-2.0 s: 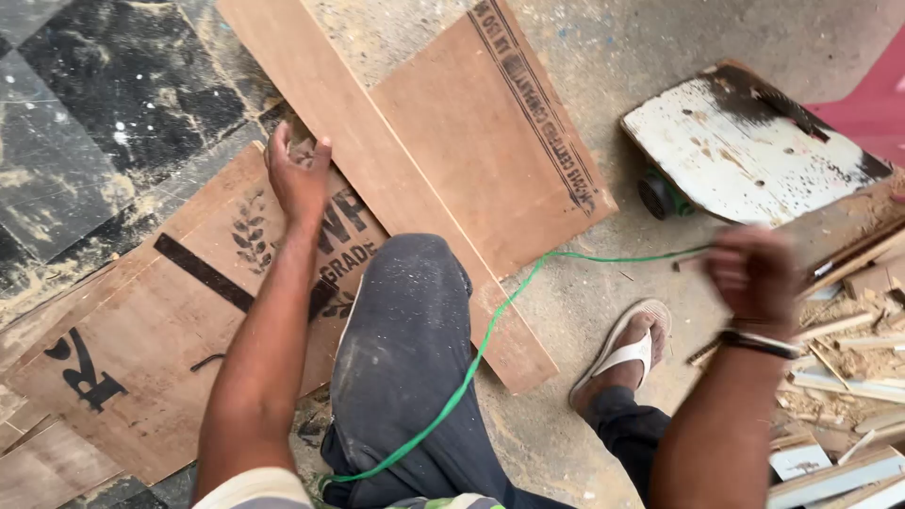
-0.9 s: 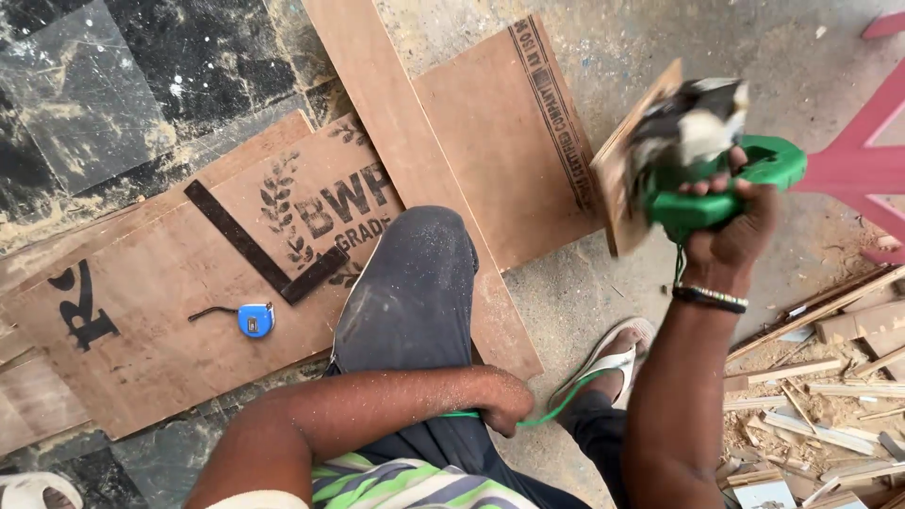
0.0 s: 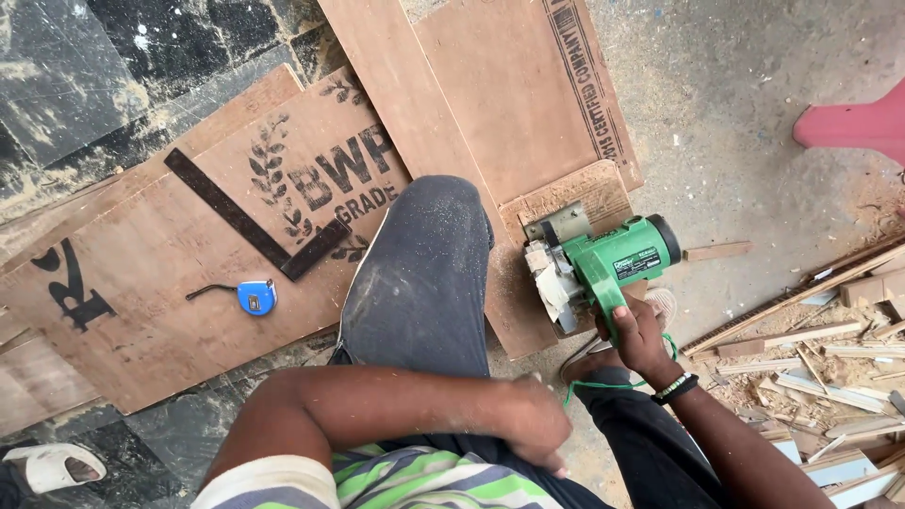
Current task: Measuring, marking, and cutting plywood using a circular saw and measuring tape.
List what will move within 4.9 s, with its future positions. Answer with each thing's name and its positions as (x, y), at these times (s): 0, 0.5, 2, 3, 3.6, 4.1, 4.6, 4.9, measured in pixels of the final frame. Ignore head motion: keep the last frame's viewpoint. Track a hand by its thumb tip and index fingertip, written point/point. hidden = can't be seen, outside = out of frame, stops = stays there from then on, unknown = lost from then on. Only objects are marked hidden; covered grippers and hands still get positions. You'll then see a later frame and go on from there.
green circular saw: (601, 262) (590, 239) (555, 127) (519, 27) outside outside outside (773, 42)
green power cord: (594, 385) (518, 262) stops
left hand: (560, 476)/(539, 438) (382, 65)/(332, 58) (372, 68)/(337, 62) (372, 62)/(335, 58) (367, 58)/(331, 53) (362, 53)/(326, 48) (355, 50)/(318, 43) (368, 57)/(332, 51)
right hand: (619, 304)/(595, 309) (618, 292)/(593, 303) (587, 184)/(563, 216) (559, 105)/(536, 149) outside/(484, 39) outside (761, 99)/(748, 99) (676, 198)/(662, 202)

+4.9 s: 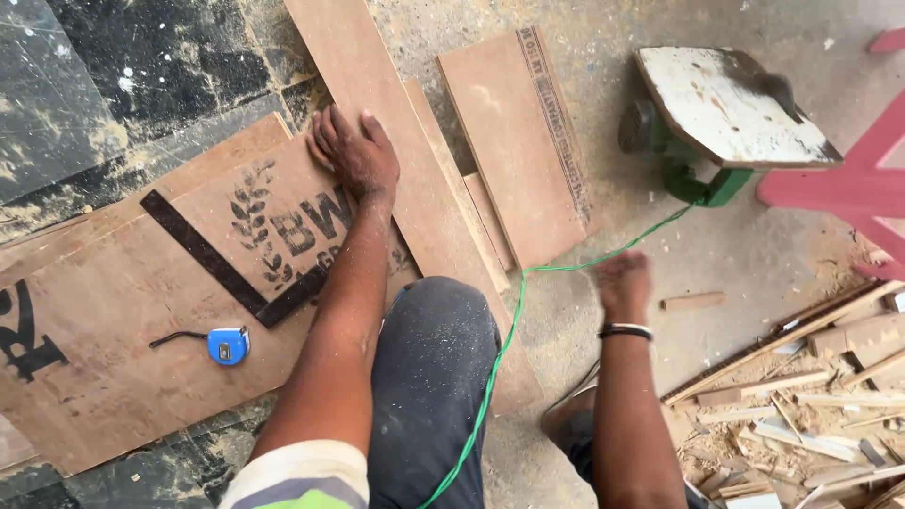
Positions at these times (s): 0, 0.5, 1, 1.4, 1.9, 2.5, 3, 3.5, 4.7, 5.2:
long plywood strip: (413, 177) (420, 168) (404, 148) (395, 138) (404, 174) (404, 174) (404, 174) (404, 174) (509, 125) (557, 152)
small plywood panel with ISO text stripe: (519, 148) (519, 148) (519, 148) (524, 105) (517, 114) (471, 141) (426, 218) (376, 221) (373, 224) (379, 232)
blue tape measure: (226, 345) (226, 345) (226, 345) (226, 345) (226, 345) (226, 345) (226, 345) (226, 345) (226, 345) (226, 321)
green power cord: (512, 328) (512, 328) (532, 323) (532, 295) stops
left hand: (365, 113)/(331, 105) (427, 246)/(419, 233) (442, 165)/(370, 112) (443, 181)/(374, 135) (490, 182)/(446, 140) (437, 241)/(419, 215) (387, 235)/(355, 207) (350, 238)/(329, 229) (342, 246)/(318, 232) (273, 308)/(213, 271)
right hand: (643, 251)/(630, 254) (511, 271)/(516, 281) (520, 311)/(555, 307) (537, 123)/(567, 107) (535, 91)/(575, 88) (481, 158)/(472, 162) (549, 176)/(547, 167) (476, 249)/(479, 245) (594, 182)/(595, 185) (434, 179)/(429, 130)

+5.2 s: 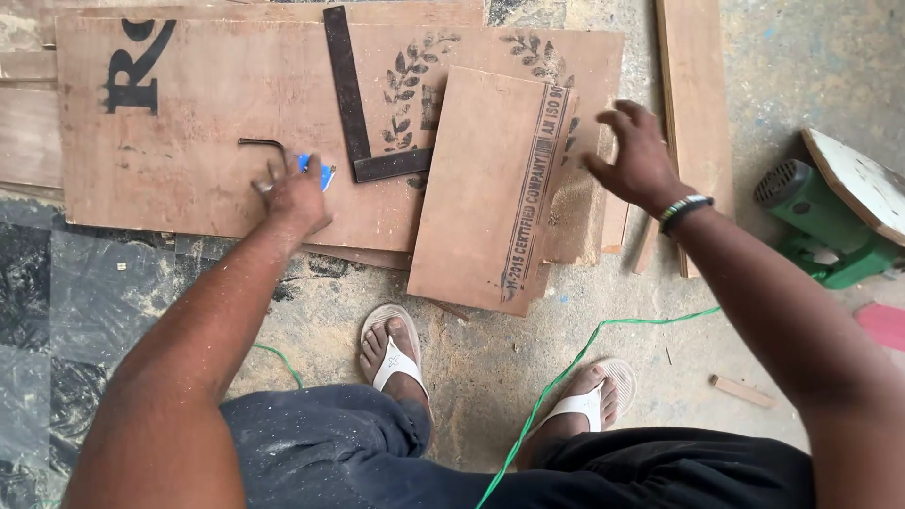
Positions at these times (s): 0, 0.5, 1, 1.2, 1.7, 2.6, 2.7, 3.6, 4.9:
small plywood panel with ISO text stripe: (492, 191) (496, 214) (530, 209) (542, 206) stops
blue tape measure: (317, 173) (362, 224) (439, 229) (457, 225) (505, 239) (482, 284) (485, 278) (485, 222) (466, 191)
left hand: (335, 214)/(310, 144) (367, 233)/(338, 207) (447, 224)/(421, 217) (462, 223)/(434, 210) (503, 235)/(491, 218) (500, 280)/(464, 271) (499, 277)/(466, 261) (493, 240)/(489, 211) (478, 193)/(478, 183)
right hand: (583, 162)/(603, 117) (564, 192)/(580, 116) (637, 244)/(659, 223) (657, 247)/(675, 229) (610, 246)/(609, 228) (653, 232)/(660, 235) (658, 235)/(667, 235) (664, 209)/(677, 204) unknown

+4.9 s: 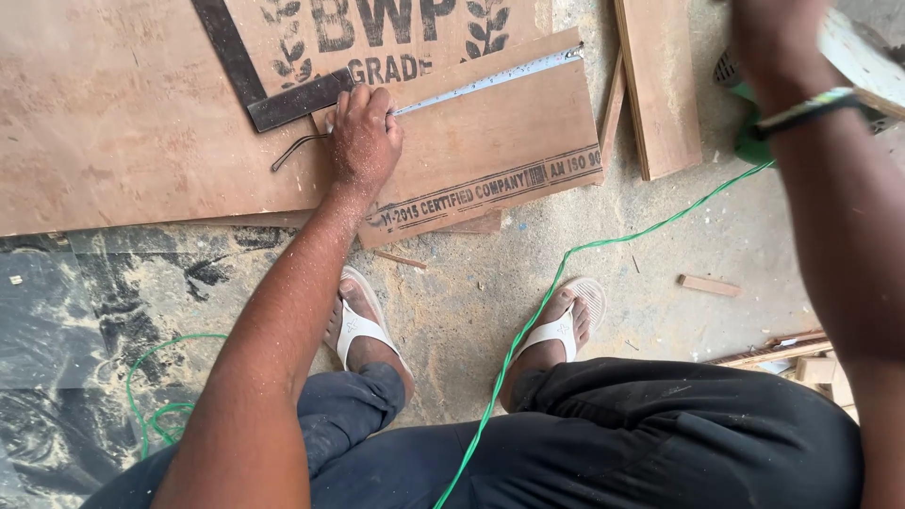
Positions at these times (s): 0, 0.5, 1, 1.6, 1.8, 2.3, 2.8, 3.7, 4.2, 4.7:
pink pencil: hidden hidden hidden (560, 87) (558, 82) (552, 87) (551, 88) (548, 92) (554, 94) (605, 185)
left hand: (389, 119)/(386, 107) (398, 122)/(388, 113) (396, 118)/(382, 112) (386, 127)/(379, 122) (388, 128)/(379, 121) (387, 128)/(379, 122) (387, 129)/(378, 123) stops

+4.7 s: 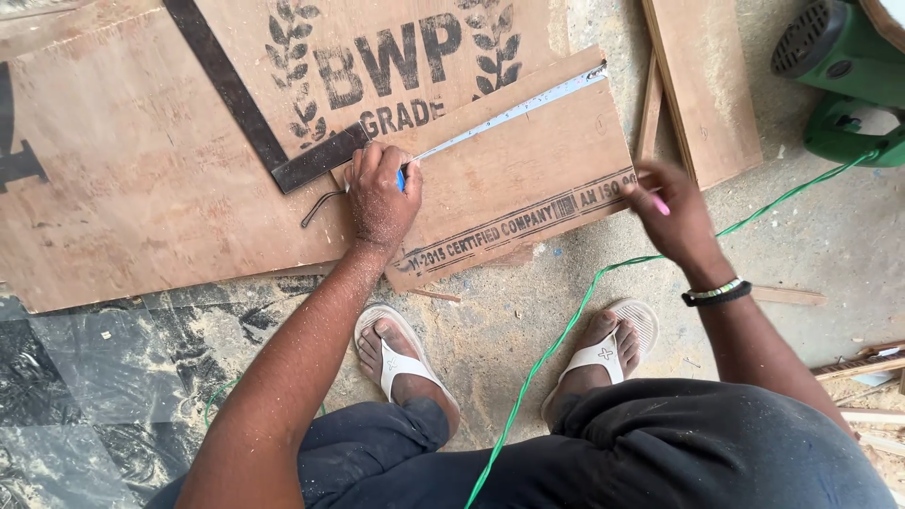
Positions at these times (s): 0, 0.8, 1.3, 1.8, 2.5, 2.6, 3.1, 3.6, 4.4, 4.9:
small plywood panel with ISO text stripe: (492, 170) (492, 170) (492, 170) (492, 170) (492, 170) (492, 170) (492, 170) (492, 170) (492, 170) (454, 120)
blue tape measure: (396, 177) (402, 199) (342, 38) (351, 31) (353, 30) (354, 30) (354, 29) (355, 26) (348, 23) (304, 39)
pink pencil: (659, 204) (639, 93) (597, 160) (604, 148) (561, 131) (561, 131) (562, 130) (561, 129) (639, 114) (626, 117)
left hand: (413, 167)/(404, 165) (410, 154)/(403, 153) (394, 61)/(396, 63) (393, 46)/(409, 36) (397, 48)/(408, 32) (396, 50)/(408, 33) (397, 50)/(410, 31) (398, 48)/(410, 28) (390, 39)/(405, 22) (330, 36)/outside
right hand: (632, 182)/(643, 160) (615, 69)/(646, 40) (565, 133)/(577, 136) (596, 105)/(585, 101) (535, 112)/(544, 115) (535, 114)/(545, 117) (536, 112)/(545, 114) (534, 110)/(544, 115) (629, 61)/(620, 42) (587, 105)/(601, 96)

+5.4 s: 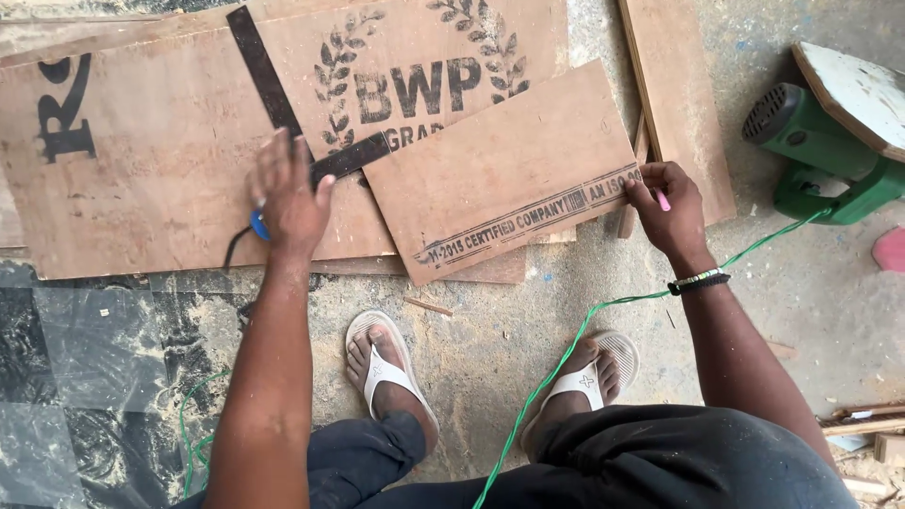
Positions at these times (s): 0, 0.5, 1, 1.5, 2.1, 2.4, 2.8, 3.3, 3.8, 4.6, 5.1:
small plywood panel with ISO text stripe: (502, 173) (507, 153) (507, 153) (507, 153) (507, 153) (507, 153) (507, 153) (507, 153) (507, 153) (507, 153) (506, 143)
black try square: (280, 113) (303, 99) (529, 162) (514, 160) (537, 154) (539, 146) (544, 144) (542, 138) (540, 133) (548, 155) (542, 148)
pink pencil: (662, 199) (704, 231) (577, 295) (548, 271) (583, 253) (584, 251) (587, 254) (657, 212) (566, 88) (646, 271) (669, 125)
left hand: (329, 175)/(293, 141) (374, 169)/(359, 128) (560, 269)/(563, 252) (550, 264)/(529, 168) (521, 259)/(546, 200) (529, 267)/(542, 184) (530, 260)/(548, 181) (524, 262)/(548, 182) (524, 263)/(547, 181) (527, 270)/(553, 190) (510, 244)/(518, 199)
right hand: (631, 182)/(641, 177) (674, 202)/(672, 193) (545, 286)/(550, 256) (516, 261)/(509, 262) (565, 236)/(545, 259) (569, 233)/(546, 256) (575, 230)/(545, 251) (648, 186)/(613, 217) (556, 89)/(549, 73) (641, 260)/(624, 264) (650, 129)/(638, 127)

